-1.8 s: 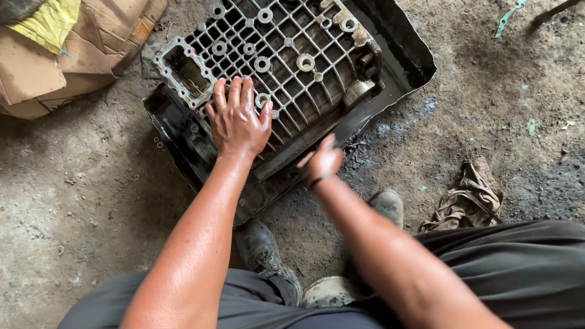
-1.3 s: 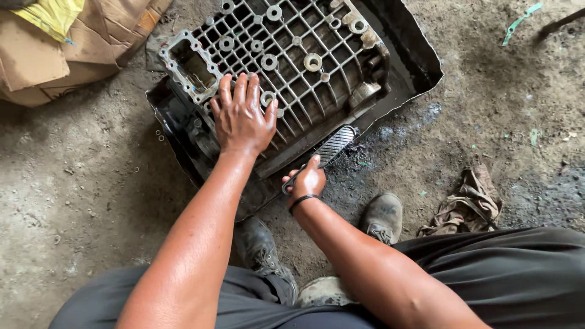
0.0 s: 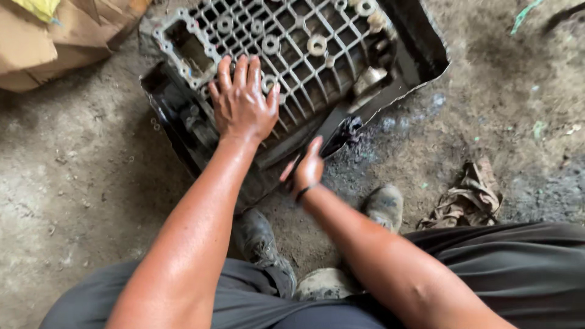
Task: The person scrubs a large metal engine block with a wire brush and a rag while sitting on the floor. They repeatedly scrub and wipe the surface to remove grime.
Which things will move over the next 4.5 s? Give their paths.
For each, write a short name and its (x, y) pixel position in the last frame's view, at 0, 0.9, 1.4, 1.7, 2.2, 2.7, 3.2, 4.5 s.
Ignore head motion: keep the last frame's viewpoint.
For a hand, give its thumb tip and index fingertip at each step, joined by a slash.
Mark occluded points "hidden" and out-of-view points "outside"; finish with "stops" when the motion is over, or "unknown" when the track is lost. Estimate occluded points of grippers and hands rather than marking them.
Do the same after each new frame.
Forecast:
black scrub brush with handle: (320, 140) (296, 157) (312, 145) (315, 134) (318, 141) (303, 147) (306, 140) (285, 159)
left hand: (276, 91)/(254, 61) (279, 89)/(254, 60) (282, 94)/(263, 66) (294, 166)/(279, 159) (303, 166)/(285, 158) (289, 178)/(274, 178) (288, 164)/(285, 175) (264, 175)/(256, 188)
right hand: (318, 143)/(290, 170) (303, 150)/(273, 168) (314, 143)/(281, 157) (317, 128)/(285, 142) (340, 127)/(359, 140) (318, 136)/(339, 144) (325, 124)/(349, 132) (306, 142)/(333, 146)

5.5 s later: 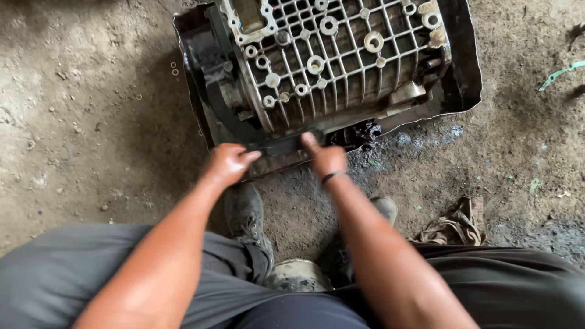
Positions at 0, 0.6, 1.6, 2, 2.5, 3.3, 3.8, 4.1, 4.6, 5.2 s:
black scrub brush with handle: (284, 145) (282, 151) (294, 147) (311, 137) (294, 134) (288, 139) (308, 128) (281, 141) (297, 134) (318, 121)
left hand: (264, 153)/(248, 162) (260, 155)/(243, 162) (274, 146)/(252, 148) (288, 147)/(282, 146) (274, 147)/(258, 146) (268, 139)/(248, 140) (288, 134)/(266, 141) (269, 143)/(248, 147) (274, 136)/(254, 136) (292, 129)/(273, 138)
right hand: (304, 139)/(320, 161) (301, 142)/(320, 160) (315, 134)/(326, 158) (336, 120)/(337, 139) (311, 128)/(324, 143) (307, 134)/(319, 156) (330, 119)/(332, 145) (303, 135)/(313, 158) (317, 128)/(315, 154) (337, 106)/(344, 133)

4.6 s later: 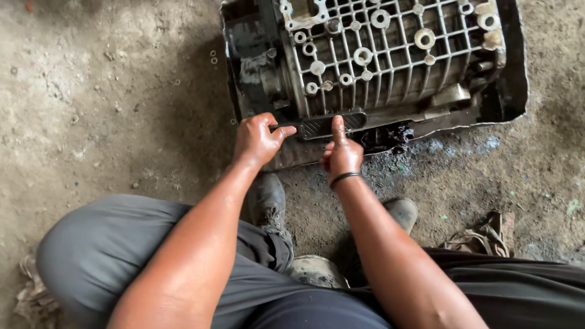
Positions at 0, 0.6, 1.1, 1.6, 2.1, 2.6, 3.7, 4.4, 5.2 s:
black scrub brush with handle: (320, 126) (342, 114) (344, 111) (327, 116) (326, 124) (331, 121) (302, 125) (329, 119) (366, 112)
left hand: (298, 127)/(277, 126) (315, 121)/(295, 130) (318, 117)/(295, 122) (301, 124)/(279, 127) (306, 128)/(281, 136) (311, 125)/(288, 129) (282, 128)/(258, 134) (307, 122)/(288, 127) (346, 118)/(326, 120)
right hand: (340, 121)/(335, 148) (362, 100)/(366, 128) (358, 97)/(360, 126) (343, 102)/(343, 130) (347, 116)/(348, 136) (356, 108)/(351, 136) (316, 118)/(316, 135) (343, 110)/(338, 133) (388, 102)/(379, 119)

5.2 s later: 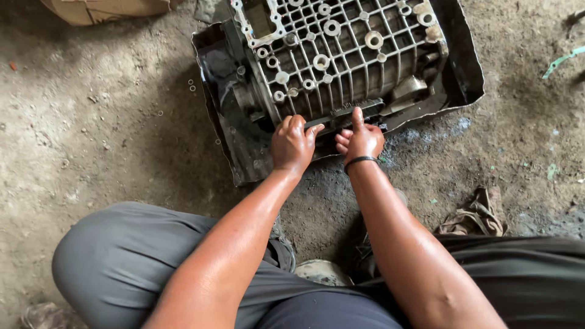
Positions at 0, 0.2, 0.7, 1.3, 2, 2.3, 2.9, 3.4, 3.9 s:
left hand: (320, 127)/(302, 131) (318, 128)/(306, 128) (299, 97)/(280, 68) (300, 106)/(274, 72) (301, 113)/(270, 72) (300, 112)/(270, 72) (303, 114)/(270, 69) stops
right hand: (359, 106)/(355, 124) (357, 108)/(353, 122) (347, 109)/(362, 120) (350, 112)/(351, 125) (354, 104)/(359, 114) (356, 111)/(357, 120) (356, 102)/(358, 109) (359, 112)/(357, 116) (359, 110)/(361, 113)

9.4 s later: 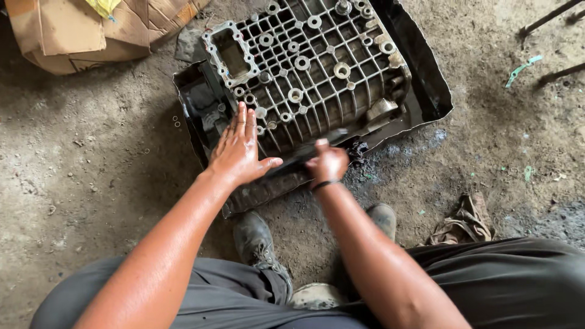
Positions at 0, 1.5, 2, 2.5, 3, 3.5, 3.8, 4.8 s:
black scrub brush with handle: (311, 151) (310, 150) (330, 146) (309, 153) (319, 154) (315, 148) (321, 153) (303, 153)
right hand: (327, 138)/(331, 145) (317, 141)/(322, 148) (333, 137)/(339, 149) (324, 136)/(331, 145) (326, 128)/(332, 143) (327, 125)/(332, 138) (328, 130)/(332, 141) (307, 137)/(318, 144)

